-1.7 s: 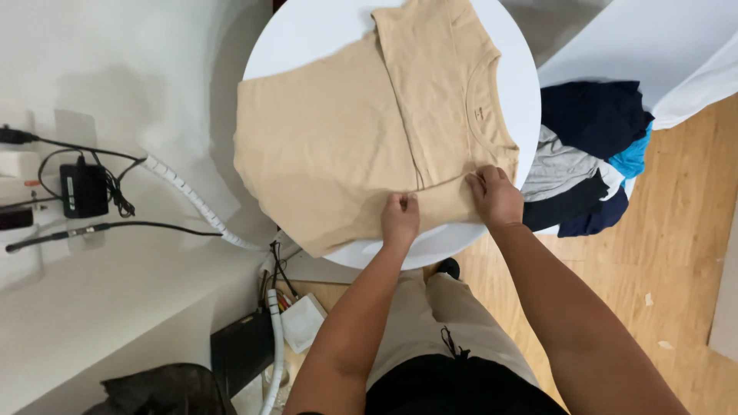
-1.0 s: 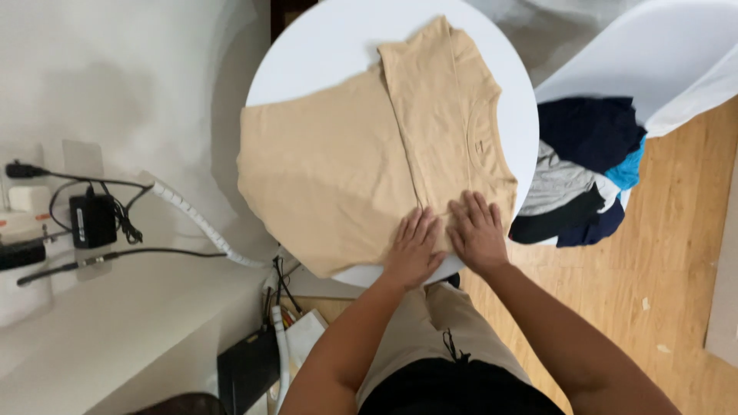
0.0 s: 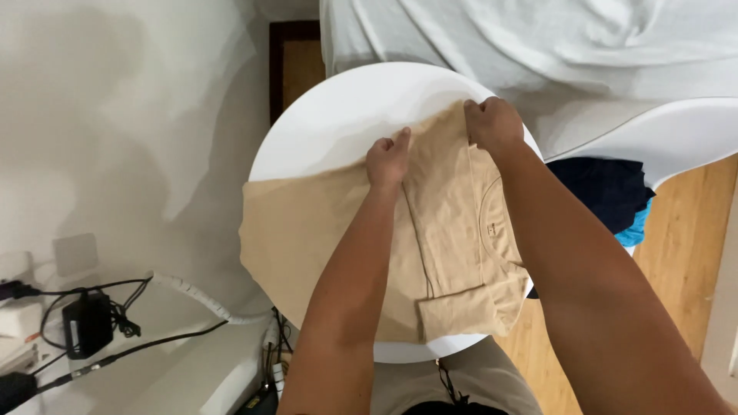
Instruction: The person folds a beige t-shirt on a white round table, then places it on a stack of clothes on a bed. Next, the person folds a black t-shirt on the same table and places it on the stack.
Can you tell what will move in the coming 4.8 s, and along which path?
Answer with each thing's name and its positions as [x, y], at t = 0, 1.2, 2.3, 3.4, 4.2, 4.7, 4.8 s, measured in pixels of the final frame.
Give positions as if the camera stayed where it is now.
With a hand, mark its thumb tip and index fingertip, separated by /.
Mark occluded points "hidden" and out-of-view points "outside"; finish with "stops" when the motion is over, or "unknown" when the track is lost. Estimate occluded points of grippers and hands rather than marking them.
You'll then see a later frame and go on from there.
beige long-sleeved t-shirt: [409, 236] [407, 233] [394, 248] [411, 211] [413, 222] [421, 224] [413, 215]
left hand: [409, 134]/[403, 155] [385, 131]/[394, 142] [411, 188]/[415, 179] [362, 185]/[354, 163] [359, 323]/[346, 309] [368, 345]/[328, 344] [364, 343]/[335, 339]
right hand: [468, 103]/[473, 124] [467, 107]/[447, 122] [449, 306]/[451, 272] [469, 196]/[478, 152] [472, 305]/[478, 267] [511, 299]/[514, 271] [509, 298]/[507, 280]

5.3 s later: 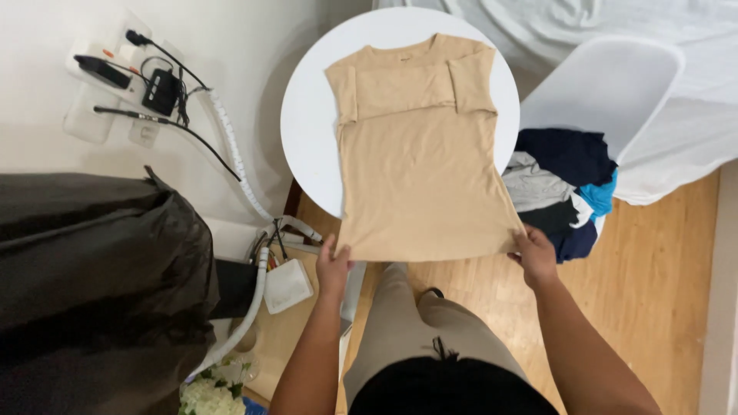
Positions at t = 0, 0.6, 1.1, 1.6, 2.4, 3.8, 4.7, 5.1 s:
beige long-sleeved t-shirt: [417, 152] [436, 109] [447, 60] [442, 70] [463, 57] [447, 82] [448, 76] [434, 97]
left hand: [347, 246]/[342, 240] [348, 173]/[344, 160] [351, 55]/[351, 55] [393, 60]/[392, 53] [437, 156]/[437, 130] [403, 151]/[404, 137] [442, 125]/[441, 103] [438, 146]/[431, 123]
right hand: [515, 232]/[512, 229] [558, 160]/[553, 145] [558, 12]/[552, 19] [488, 69]/[499, 56] [450, 107]/[446, 85] [511, 134]/[505, 127] [457, 112]/[463, 86] [453, 124]/[459, 98]

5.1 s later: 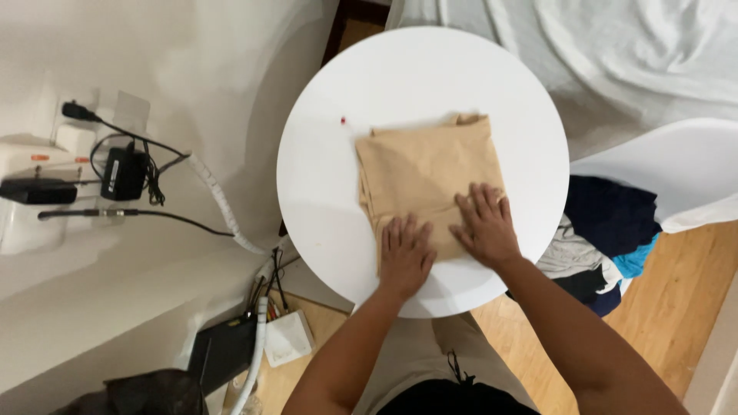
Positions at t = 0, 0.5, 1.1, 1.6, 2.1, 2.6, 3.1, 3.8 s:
beige long-sleeved t-shirt: [431, 187] [435, 194] [450, 206] [456, 208] [459, 234] [454, 233] [462, 249] [465, 266]
left hand: [433, 248]/[427, 220] [390, 161]/[394, 130] [394, 192]/[396, 180] [440, 228]/[432, 203] [442, 292]/[431, 232] [416, 269]/[417, 246] [385, 225]/[380, 222] [417, 274]/[419, 270]
right hand: [452, 224]/[460, 191] [470, 152]/[455, 121] [489, 168]/[487, 157] [490, 214]/[483, 193] [480, 262]/[493, 210] [507, 257]/[493, 231] [516, 208]/[509, 209] [525, 265]/[526, 241]

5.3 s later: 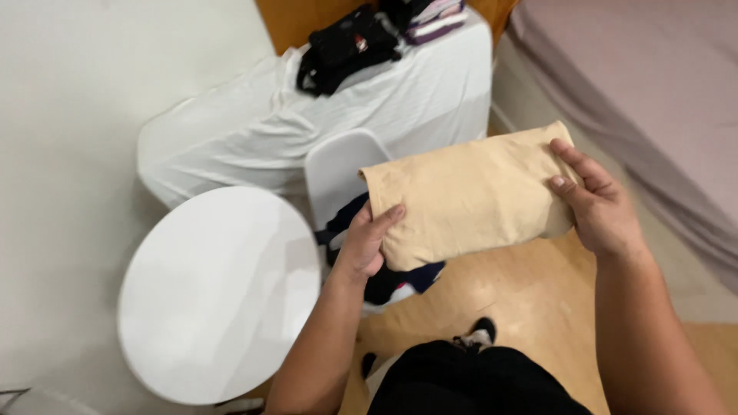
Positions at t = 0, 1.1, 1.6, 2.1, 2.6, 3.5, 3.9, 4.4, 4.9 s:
beige long-sleeved t-shirt: [470, 196] outside outside outside outside outside outside outside outside
left hand: [400, 203]/[403, 186] outside outside outside outside outside outside outside outside
right hand: [555, 173]/[554, 144] outside outside outside outside outside outside outside outside

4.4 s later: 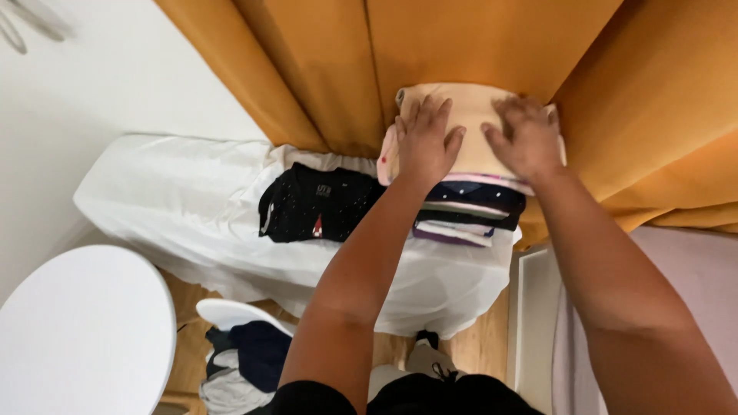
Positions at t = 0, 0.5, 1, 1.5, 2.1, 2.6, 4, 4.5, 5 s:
beige long-sleeved t-shirt: [476, 130] [465, 181] hidden hidden hidden hidden hidden hidden hidden
dark navy t-shirt: [261, 352] [261, 352] [261, 352] [261, 352] [261, 352] [232, 327] outside outside outside
left hand: [460, 132]/[443, 105] [335, 255]/[314, 235] outside/[112, 410] outside [239, 357]/[237, 350] [234, 338]/[232, 338] outside outside outside
right hand: [485, 129]/[496, 104] [401, 220]/[387, 216] [192, 376]/[182, 382] [196, 406]/[187, 409] [241, 356]/[235, 347] [244, 353]/[236, 334] outside outside outside

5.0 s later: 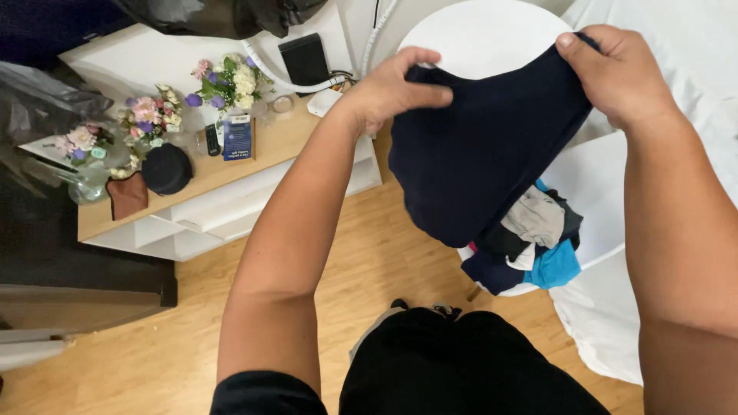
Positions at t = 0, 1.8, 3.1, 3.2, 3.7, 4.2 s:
dark navy t-shirt: [479, 150] [571, 148] [472, 171] [469, 172] [469, 172] [451, 186]
left hand: [442, 88]/[435, 55] [478, 67]/[472, 74] [412, 133]/[426, 110] [409, 137]/[423, 114] [430, 134]/[431, 119] [500, 118]/[506, 112]
right hand: [562, 37]/[562, 62] [674, 34]/[682, 35] [462, 188]/[480, 181] [462, 193]/[480, 187] [485, 194]/[492, 193] [544, 161]/[547, 164]

